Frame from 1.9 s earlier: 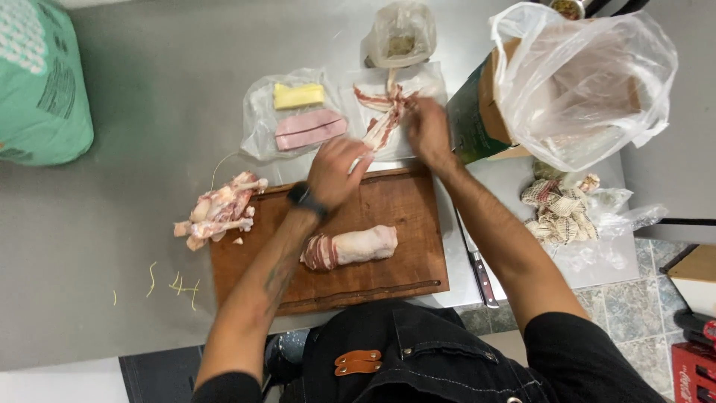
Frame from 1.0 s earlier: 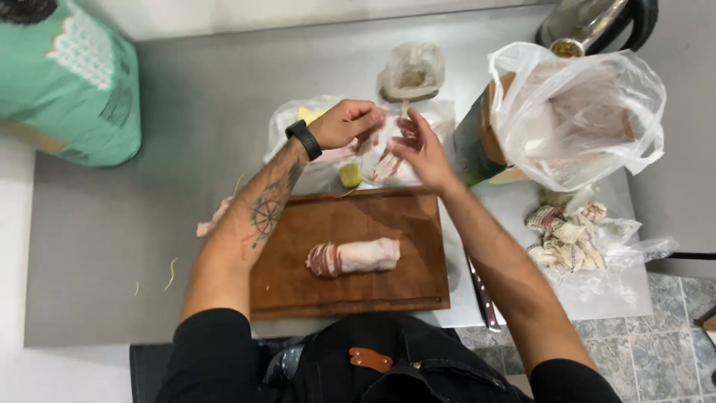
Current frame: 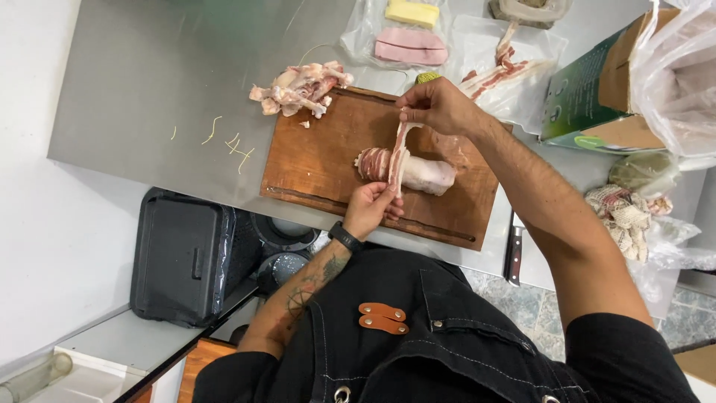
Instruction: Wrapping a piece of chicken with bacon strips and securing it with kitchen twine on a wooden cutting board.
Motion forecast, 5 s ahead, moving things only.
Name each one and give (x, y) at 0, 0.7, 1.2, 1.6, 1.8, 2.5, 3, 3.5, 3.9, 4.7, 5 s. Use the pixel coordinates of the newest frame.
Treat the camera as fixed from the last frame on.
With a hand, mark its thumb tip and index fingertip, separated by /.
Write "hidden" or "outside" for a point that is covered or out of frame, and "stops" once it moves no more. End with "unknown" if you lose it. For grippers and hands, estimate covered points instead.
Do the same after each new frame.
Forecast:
boning knife with dark wooden handle: (516, 233) (516, 233) (516, 233) (527, 207) (523, 209) (478, 161) (534, 205) (543, 202) (558, 196) stops
bacon strip: (399, 151) (397, 153) (448, 136) (442, 137) (442, 137) (432, 140) (435, 143) (439, 142) (419, 147) (399, 165) (400, 165)
left hand: (396, 187)/(397, 190) (394, 185)/(391, 207) (416, 132)/(402, 139) (411, 117)/(406, 105) (423, 106)/(432, 98) (426, 142)/(461, 139) (422, 136)/(426, 122) (426, 146)/(422, 140) (416, 151)/(409, 142) (403, 185)/(388, 197) (397, 192)/(370, 204)
right hand: (398, 121)/(396, 109) (401, 118)/(397, 108) (503, 137)/(517, 123) (505, 247)/(531, 231) (504, 254)/(518, 232) (474, 208)/(471, 177) (521, 250)/(530, 235) (475, 166)/(484, 146) (424, 139)/(421, 126) (400, 150)/(397, 142) (402, 139)/(400, 130)

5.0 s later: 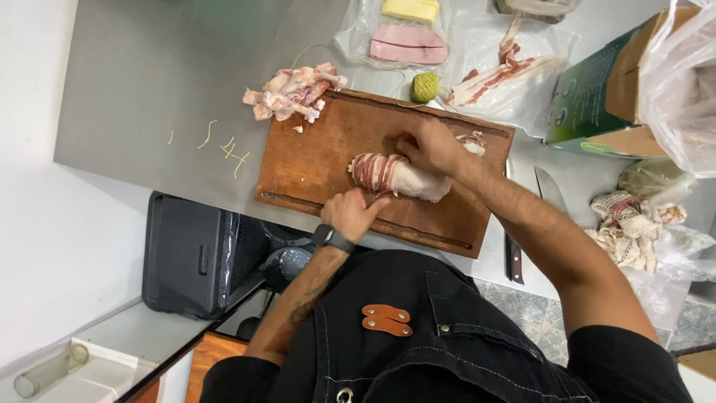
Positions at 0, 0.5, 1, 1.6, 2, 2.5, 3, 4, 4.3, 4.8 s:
short bacon piece: (472, 142) (472, 142) (472, 142) (459, 146) (469, 150) (423, 146) (346, 167) (471, 181) (453, 191) (445, 201)
left hand: (388, 201)/(361, 212) (383, 197)/(402, 157) (391, 199)/(408, 164) (428, 179)/(432, 138) (460, 156)/(465, 143) (412, 158)/(420, 153) (340, 178)/(335, 165) (462, 168)/(471, 166) (452, 174)/(459, 179) (441, 173)/(459, 178)
right hand: (392, 148)/(390, 138) (395, 197)/(402, 161) (459, 196)/(490, 163) (468, 153)/(474, 148) (478, 152)/(479, 150) (432, 143)/(430, 129) (334, 150)/(330, 146) (469, 193)/(479, 178) (446, 203)/(452, 197) (422, 221)/(432, 210)

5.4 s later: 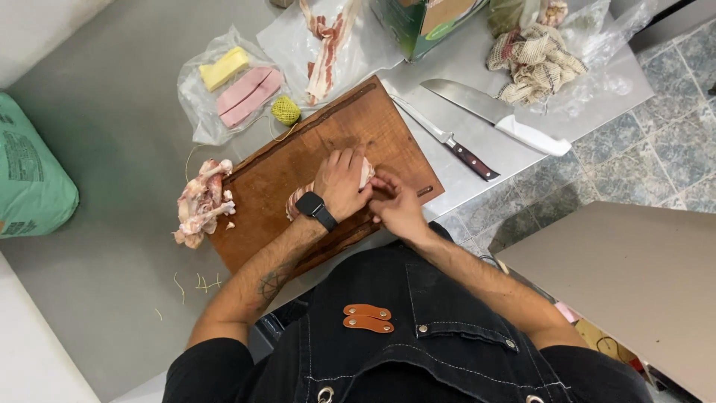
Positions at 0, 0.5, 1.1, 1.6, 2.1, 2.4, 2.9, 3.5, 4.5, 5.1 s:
boning knife with dark wooden handle: (446, 139) (446, 139) (446, 139) (446, 139) (446, 139) (446, 139) (431, 156) (348, 159) (335, 161) (436, 140)
bacon strip: (326, 50) (326, 50) (330, 40) (296, 24) (311, 130) (332, 137) (329, 139) (326, 134) (304, 159) (261, 180)
left hand: (369, 188)/(363, 148) (365, 155)/(349, 117) (335, 49)/(327, 45) (293, 22)/(291, 0) (283, 159)/(284, 151) (293, 166)/(293, 161) (291, 168)/(293, 168) (296, 161)/(290, 170) (282, 171)/(279, 177) (262, 180)/(254, 169)
right hand: (371, 206)/(377, 171) (418, 184)/(432, 151) (429, 135)/(427, 110) outside/(296, 43) (335, 92)/(343, 81) (401, 130)/(409, 93) (454, 188)/(454, 162) (395, 179)/(378, 162) (396, 175)/(371, 160) (470, 166)/(466, 147)

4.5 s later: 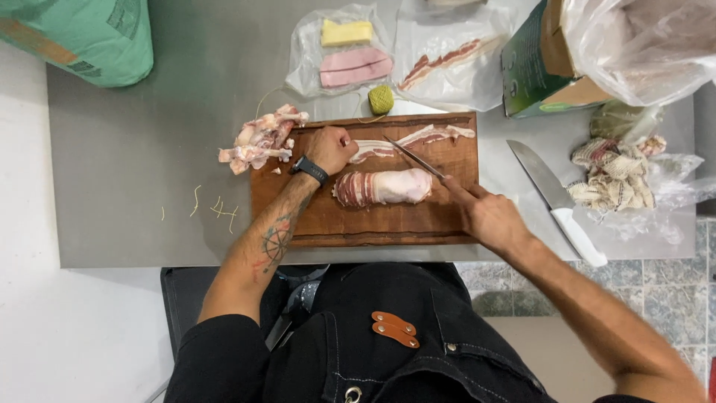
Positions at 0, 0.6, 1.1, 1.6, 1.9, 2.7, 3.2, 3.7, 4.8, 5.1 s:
boning knife with dark wooden handle: (426, 166) (514, 194) (498, 212) stops
bacon strip: (380, 147) (347, 146) (392, 178) (396, 206) (389, 193) (386, 183) (386, 186) (384, 178) (381, 184) (381, 185)
left hand: (356, 146)/(349, 150) (348, 146)/(346, 133) (402, 185)/(401, 163) (395, 216)/(399, 218) (388, 210)/(388, 208) (386, 209)/(374, 219) (391, 215)/(390, 219) (391, 210)/(391, 216) (350, 224)/(341, 227) (360, 208)/(355, 171)
right hand: (460, 205)/(444, 180) (522, 232)/(529, 213) (388, 195)/(386, 164) (378, 197)/(380, 187) (374, 177)/(376, 173) (378, 159)/(378, 161) (376, 164)/(367, 159) (371, 151)/(363, 148) (384, 206)/(366, 161) (389, 211)/(373, 159)

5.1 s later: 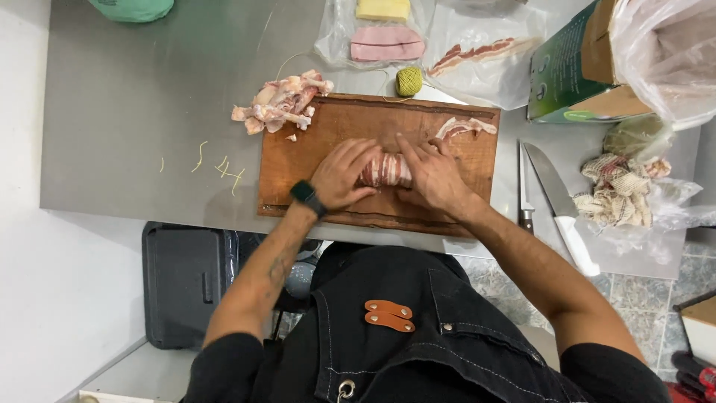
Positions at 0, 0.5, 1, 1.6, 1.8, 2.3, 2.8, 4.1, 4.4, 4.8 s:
rolled chicken piece: (388, 170) (406, 168) (395, 170) stops
short bacon piece: (464, 127) (464, 127) (469, 128) (491, 141) (478, 146) (474, 153) (497, 144) (423, 164) stops
left hand: (378, 188)/(380, 149) (404, 206)/(416, 145) (457, 137)/(461, 120) (501, 143)/(496, 150) (478, 149)/(471, 157) (466, 163)/(469, 155) (493, 148)/(501, 142) (420, 194)/(419, 196) (416, 192)/(412, 202) (412, 200)/(394, 205)
right hand: (405, 196)/(399, 140) (409, 203)/(446, 125) (480, 145)/(484, 133) (525, 110)/(494, 126) (501, 134)/(482, 138) (493, 155)/(484, 140) (518, 137)/(506, 125) (432, 147)/(430, 137) (429, 150)/(427, 137) (441, 131)/(435, 122)

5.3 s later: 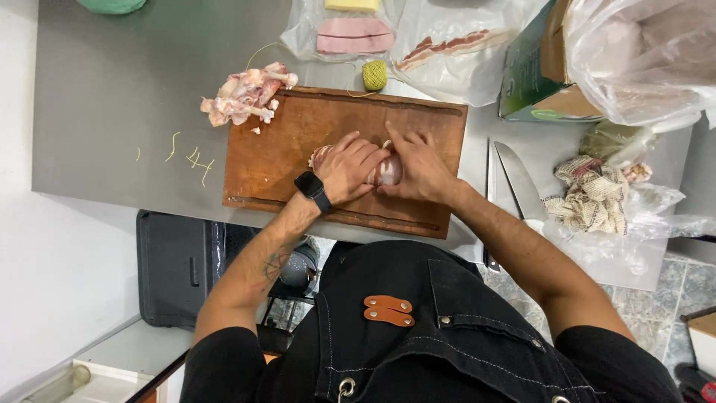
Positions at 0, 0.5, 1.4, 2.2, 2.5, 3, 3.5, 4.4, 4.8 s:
boning knife with dark wooden handle: (490, 188) (490, 188) (490, 188) (502, 180) (476, 98) (475, 106) (493, 180) (486, 200) (486, 200)
bacon strip: (447, 47) (447, 47) (447, 47) (447, 47) (442, 55) (436, 66) (476, 49) (448, 61) (447, 55)
left hand: (373, 188)/(386, 153) (367, 189)/(383, 153) (383, 209)/(404, 148) (438, 23)/outside (443, 57)/(490, 43) (441, 57)/(476, 55) (460, 51)/(467, 48) (443, 63)/(438, 62) (426, 49)/(429, 46)
right hand: (384, 192)/(386, 122) (389, 195)/(398, 122) (392, 215)/(435, 159) (492, 227)/(511, 202) (484, 149)/(486, 111) (487, 160)/(484, 122) (495, 219)/(506, 199) (453, 80)/(454, 60) (450, 84)/(454, 58)

